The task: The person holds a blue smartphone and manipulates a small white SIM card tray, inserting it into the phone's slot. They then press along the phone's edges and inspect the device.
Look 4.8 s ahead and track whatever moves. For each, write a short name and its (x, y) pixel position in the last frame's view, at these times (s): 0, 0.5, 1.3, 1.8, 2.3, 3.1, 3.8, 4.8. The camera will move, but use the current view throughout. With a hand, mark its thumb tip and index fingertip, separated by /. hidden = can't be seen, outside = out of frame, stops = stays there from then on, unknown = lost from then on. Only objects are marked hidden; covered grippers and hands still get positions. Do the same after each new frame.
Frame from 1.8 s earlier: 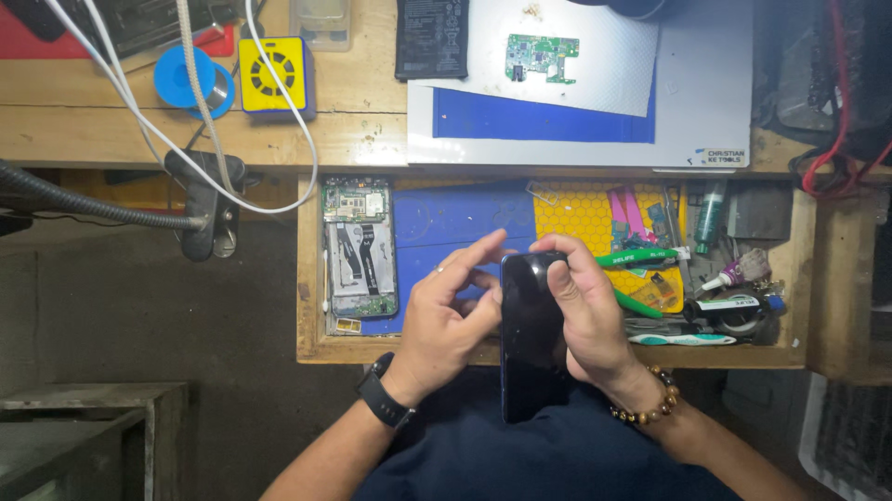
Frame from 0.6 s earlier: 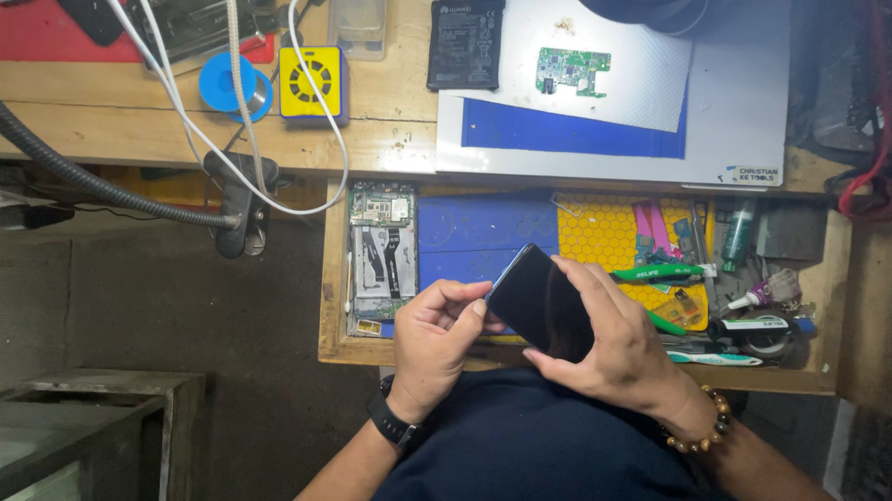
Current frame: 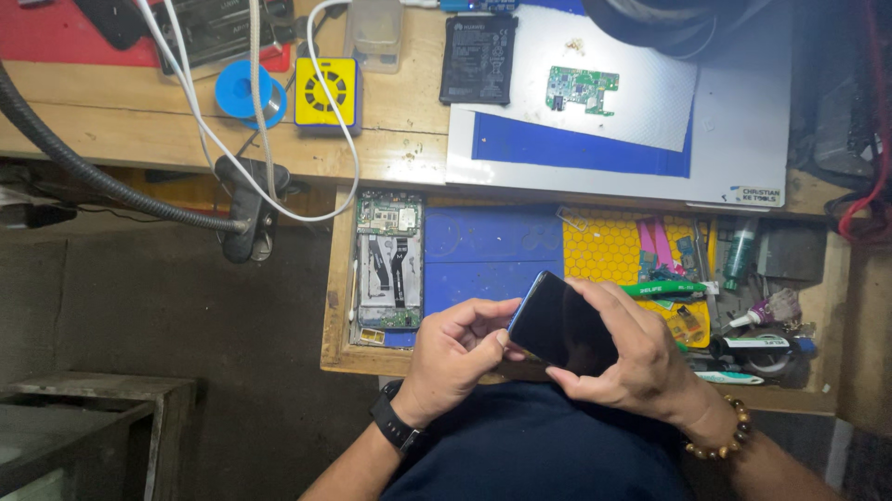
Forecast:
blue smartphone with black screen: (564, 327) (574, 334) (603, 303) (587, 329) (568, 283) (564, 282) (545, 284) (563, 308)
left hand: (507, 332)/(521, 306) (512, 351)/(524, 324) (475, 306)/(486, 309) (554, 377)/(549, 323) (549, 376)/(551, 319) (538, 373)/(545, 308) (481, 330)/(503, 291) (501, 317)/(524, 290)
right hand: (555, 373)/(571, 281) (567, 377)/(579, 289) (577, 345)/(614, 262) (591, 315)/(569, 271) (579, 261)/(562, 253) (565, 265)/(560, 250) (569, 302)/(604, 220) (558, 355)/(575, 271)

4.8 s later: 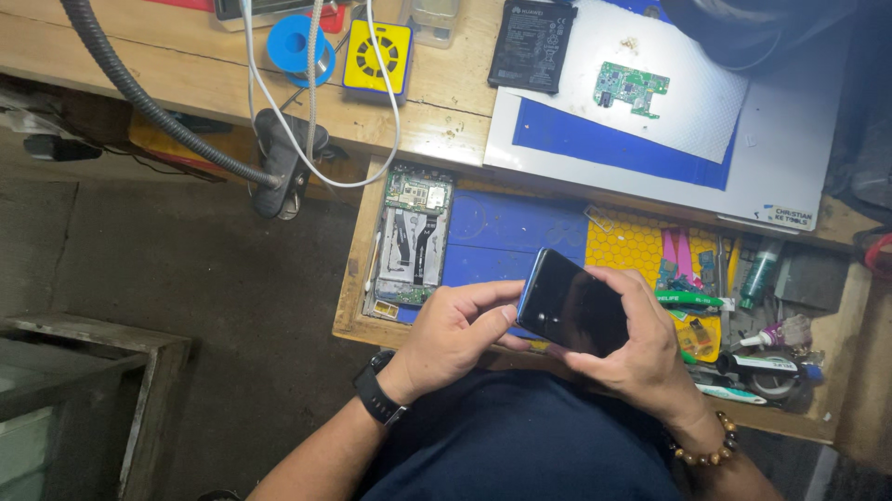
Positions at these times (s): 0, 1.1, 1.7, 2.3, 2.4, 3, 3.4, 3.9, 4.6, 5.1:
blue smartphone with black screen: (574, 306) (581, 295) (553, 288) (551, 323) (551, 323) (553, 326) (551, 341) (557, 346) (569, 341) (524, 290)
left hand: (513, 307)/(538, 284) (549, 336)/(557, 306) (571, 337)/(524, 218) (545, 362)/(551, 254) (545, 364)/(551, 256) (548, 365)/(553, 259) (541, 379)/(559, 277) (540, 384)/(567, 292) (538, 367)/(588, 290) (487, 235)/(470, 211)
right hand: (562, 353)/(591, 272) (560, 339)/(610, 264) (563, 360)/(554, 284) (597, 310)/(579, 274) (596, 311)/(579, 275) (599, 311)/(578, 279) (594, 321)/(571, 294) (601, 324)/(584, 308) (624, 328)/(599, 319) (604, 342)/(595, 316)

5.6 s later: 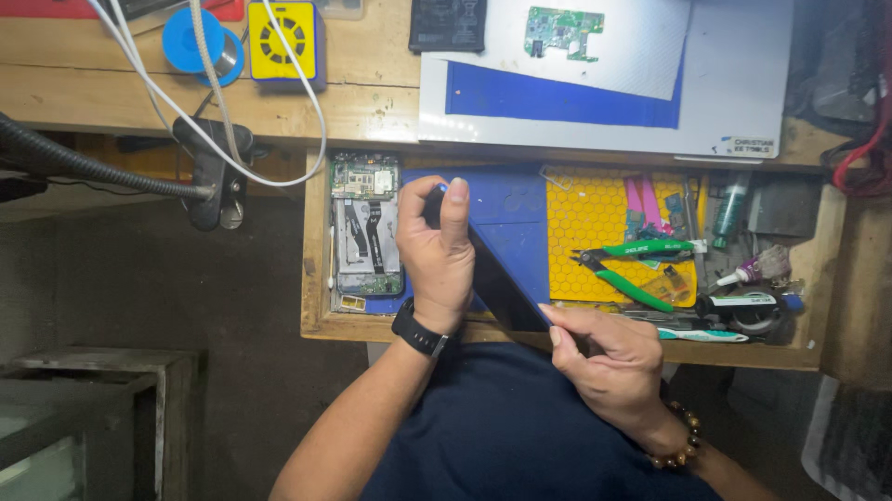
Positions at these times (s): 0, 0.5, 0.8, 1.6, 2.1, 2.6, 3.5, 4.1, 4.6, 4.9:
blue smartphone with black screen: (495, 278) (496, 271) (500, 269) (509, 267) (540, 221) (544, 238) (572, 252) (566, 237) (561, 238) (565, 244)
left hand: (463, 187)/(452, 189) (486, 185)/(470, 188) (491, 184)/(480, 187) (456, 178)/(476, 179) (569, 254)/(500, 167) (546, 275)/(533, 181) (501, 273)/(510, 222) (497, 280)/(499, 207) (482, 262)/(484, 202) (491, 258)/(500, 215)
right hand: (553, 331)/(549, 306) (549, 335)/(542, 311) (546, 321)/(535, 296) (497, 184)/(478, 172) (605, 202)/(597, 178) (582, 253)/(576, 196) (627, 229)/(605, 211) (623, 223)/(602, 204) (617, 229)/(612, 188) (611, 231)/(609, 183)

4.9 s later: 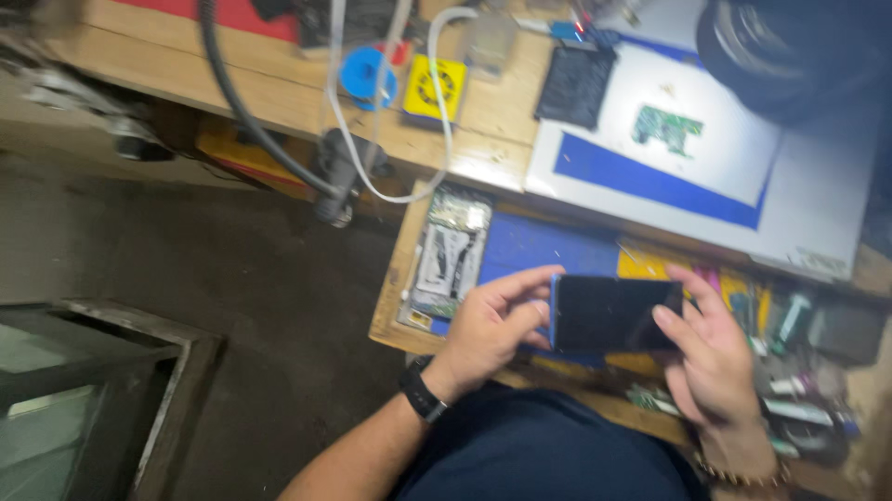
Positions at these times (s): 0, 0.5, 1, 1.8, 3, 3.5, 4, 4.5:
blue smartphone with black screen: (616, 315) (612, 310) (573, 327) (573, 325) (594, 314) (602, 308) (604, 313) (606, 320)
left hand: (546, 308)/(561, 272) (540, 297)/(553, 263) (513, 311)/(532, 274) (510, 330)/(538, 276) (529, 323)/(553, 275) (544, 317)/(562, 275) (541, 322)/(557, 277) (548, 342)/(562, 298)
right hand: (661, 314)/(666, 269) (616, 351)/(656, 268) (575, 368)/(597, 288) (569, 360)/(591, 286) (577, 349)/(610, 272) (578, 347)/(618, 268) (580, 353)/(613, 273) (591, 360)/(615, 277)

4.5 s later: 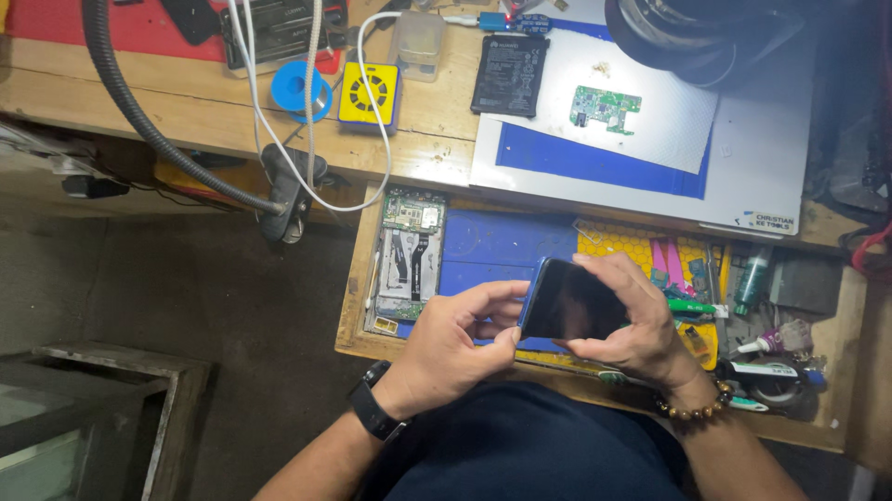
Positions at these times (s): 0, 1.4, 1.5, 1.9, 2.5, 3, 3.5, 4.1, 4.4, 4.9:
blue smartphone with black screen: (576, 303) (543, 317) (542, 317) (536, 321) (548, 293) (522, 293) (493, 303) (489, 304) (490, 305) (498, 307)
left hand: (518, 332)/(529, 287) (488, 296)/(513, 298) (486, 296)/(513, 301) (478, 285)/(488, 314) (501, 284)/(523, 273) (487, 262)/(509, 251) (470, 275)/(488, 256) (465, 277)/(484, 260) (468, 278)/(486, 259) (474, 278)/(492, 259)
right hand: (569, 344)/(580, 259) (545, 338)/(562, 274) (546, 338)/(562, 276) (549, 352)/(563, 280) (543, 338)/(564, 268) (530, 308)/(543, 251) outside outside outside outside

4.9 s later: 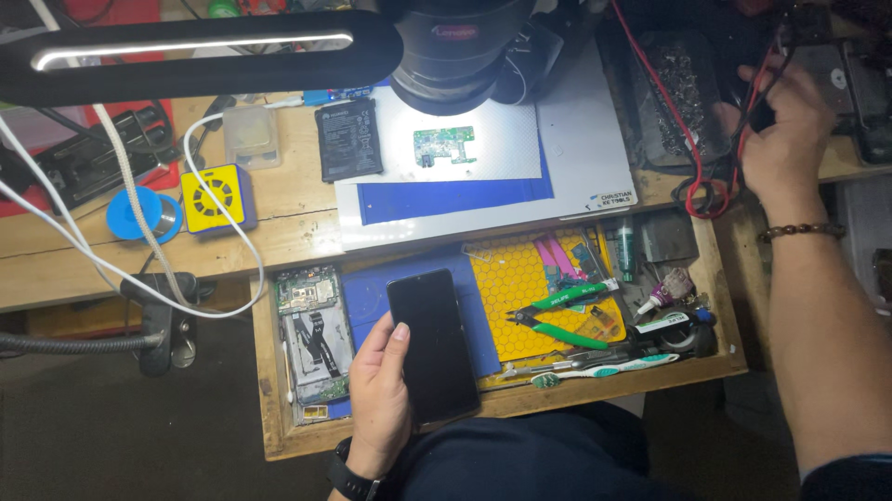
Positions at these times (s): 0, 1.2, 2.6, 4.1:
blue smartphone with black screen: (433, 345) (435, 346) (428, 348) (452, 337)
right hand: (715, 112)/(746, 81) (717, 116)/(749, 72) (724, 108)/(742, 81) (652, 211)/(674, 166)

